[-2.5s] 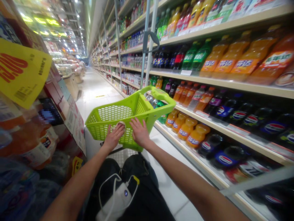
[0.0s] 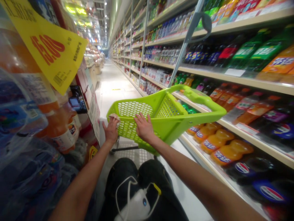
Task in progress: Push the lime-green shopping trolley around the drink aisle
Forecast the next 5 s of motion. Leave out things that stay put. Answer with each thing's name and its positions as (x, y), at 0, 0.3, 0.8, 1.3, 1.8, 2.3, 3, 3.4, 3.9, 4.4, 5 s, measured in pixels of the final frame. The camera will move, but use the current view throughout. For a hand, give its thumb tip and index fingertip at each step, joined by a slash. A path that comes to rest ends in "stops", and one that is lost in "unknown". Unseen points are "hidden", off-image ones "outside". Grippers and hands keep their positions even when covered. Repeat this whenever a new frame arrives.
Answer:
lime-green shopping trolley: (155, 120) (154, 119) (157, 120) (160, 120) (162, 121) (160, 117) (157, 114) stops
small crumpled whitish wiping cloth: (114, 118) (128, 115) (122, 119) (129, 121) (122, 125) (130, 126) (134, 127) (140, 128) (140, 128) (136, 125) (133, 125)
left hand: (116, 127)/(119, 122) (130, 121)/(135, 118) (122, 123)/(126, 121) (127, 126)/(131, 123) (121, 127)/(124, 123) (128, 129)/(132, 125) (132, 131)/(137, 128) (138, 131)/(142, 127) (138, 130)/(140, 127) (133, 128)/(135, 123) (132, 128)/(130, 120)
right hand: (137, 126)/(134, 118) (143, 127)/(140, 119) (149, 130)/(145, 121) (152, 131)/(148, 123) (154, 132)/(151, 123) (156, 130)/(154, 118) (151, 130)/(148, 120) (153, 131)/(148, 121) (158, 130)/(151, 120) (154, 130)/(150, 120) (146, 127)/(147, 120)

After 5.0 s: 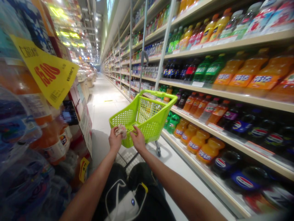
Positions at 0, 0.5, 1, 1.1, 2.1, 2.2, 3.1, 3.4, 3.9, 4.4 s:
small crumpled whitish wiping cloth: (121, 131) (124, 141) (115, 151) (116, 151) (113, 134) (114, 133) (127, 127) (131, 125) (135, 130) (143, 129)
left hand: (120, 135)/(118, 128) (120, 140)/(122, 140) (112, 147)/(114, 148) (112, 147)/(114, 148) (109, 147)/(111, 140) (110, 147)/(112, 140) (111, 144)/(113, 136) (116, 137)/(120, 131) (124, 138)/(122, 140) (130, 140)/(131, 136)
right hand: (132, 132)/(133, 126) (122, 146)/(122, 136) (119, 151)/(114, 145) (118, 150)/(113, 145) (114, 138)/(109, 135) (115, 142)/(111, 140) (119, 143)/(115, 141) (133, 126)/(128, 122) (138, 130)/(133, 127) (145, 131)/(139, 125)

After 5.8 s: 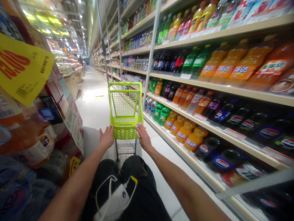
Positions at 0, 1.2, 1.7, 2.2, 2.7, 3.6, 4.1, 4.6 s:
small crumpled whitish wiping cloth: (138, 130) (111, 134) (117, 132) (123, 130) (129, 129) (130, 128) (131, 128) (125, 127)
left hand: (111, 136)/(113, 126) (101, 145)/(106, 135) unknown
right hand: (142, 134)/(136, 127) (114, 140)/(109, 137) (121, 143)/(117, 140) (125, 140)/(120, 137) (129, 134)/(125, 131) (140, 137)/(134, 134) (134, 132)/(129, 128) (129, 132)/(123, 127)

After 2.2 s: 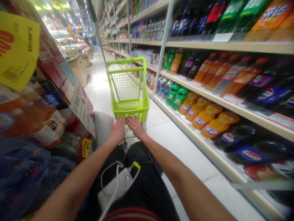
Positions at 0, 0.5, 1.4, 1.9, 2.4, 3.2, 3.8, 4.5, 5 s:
small crumpled whitish wiping cloth: (127, 116) (133, 114) (135, 113) (136, 113) (129, 112) hidden hidden (124, 114) (129, 116)
left hand: (122, 130)/(124, 119) (125, 127)/(127, 115) (136, 128)/(140, 118) (128, 126)/(131, 115) (121, 127)/(124, 116) (113, 129)/(115, 118) (109, 130)/(110, 118) (118, 120)/(120, 111) (117, 125)/(118, 113)
right hand: (130, 125)/(125, 123) (134, 119)/(129, 116) (146, 123)/(141, 119) (139, 118)/(133, 113) (133, 117)/(126, 112) (123, 119)/(117, 115) (117, 120)/(111, 117) (125, 114)/(120, 111) (142, 112)/(139, 112)

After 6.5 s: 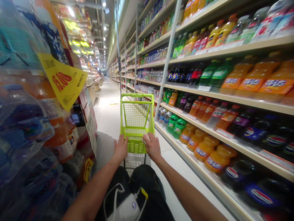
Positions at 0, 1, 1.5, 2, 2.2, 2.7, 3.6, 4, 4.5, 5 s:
small crumpled whitish wiping cloth: (145, 140) (139, 140) (134, 140) (134, 139) (134, 139) (133, 138) (136, 138) (134, 139) (133, 139) (142, 140)
left hand: (124, 148)/(127, 137) (127, 148)/(129, 138) (129, 147)/(130, 136) (143, 141)/(143, 138) (144, 141)/(145, 138) (129, 139)/(132, 135) (140, 140)/(139, 138) (132, 141)/(134, 136) (130, 141)/(134, 137) (140, 142)/(142, 137)
right hand: (147, 143)/(144, 136) (142, 144)/(138, 138) (137, 145)/(134, 134) (146, 146)/(142, 138) (149, 146)/(147, 136) (149, 148)/(147, 137) (150, 150)/(148, 138) (150, 150)/(148, 139) stops

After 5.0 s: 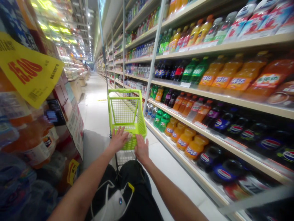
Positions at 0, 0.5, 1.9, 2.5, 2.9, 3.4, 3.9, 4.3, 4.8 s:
lime-green shopping trolley: (127, 121) (126, 122) (124, 123) (125, 122) (128, 124) (132, 126) (129, 129) (127, 129) (123, 133)
small crumpled whitish wiping cloth: (128, 136) (127, 138) (142, 140) (137, 138) (139, 139) (152, 143) (158, 143) (133, 134) (127, 134)
left hand: (127, 138)/(129, 134) (125, 140)/(125, 136) (138, 142)/(140, 139) (137, 140)/(138, 138) (135, 139)/(138, 137) (150, 142)/(150, 141) (154, 144)/(154, 143) (130, 134)/(131, 131) (123, 135)/(125, 131)
right hand: (138, 146)/(136, 135) (139, 147)/(135, 137) (147, 140)/(144, 137) (140, 138)/(142, 131) (144, 138)/(145, 131) (155, 141)/(155, 134) (161, 140)/(159, 134) (147, 142)/(147, 137) (151, 141)/(151, 137)

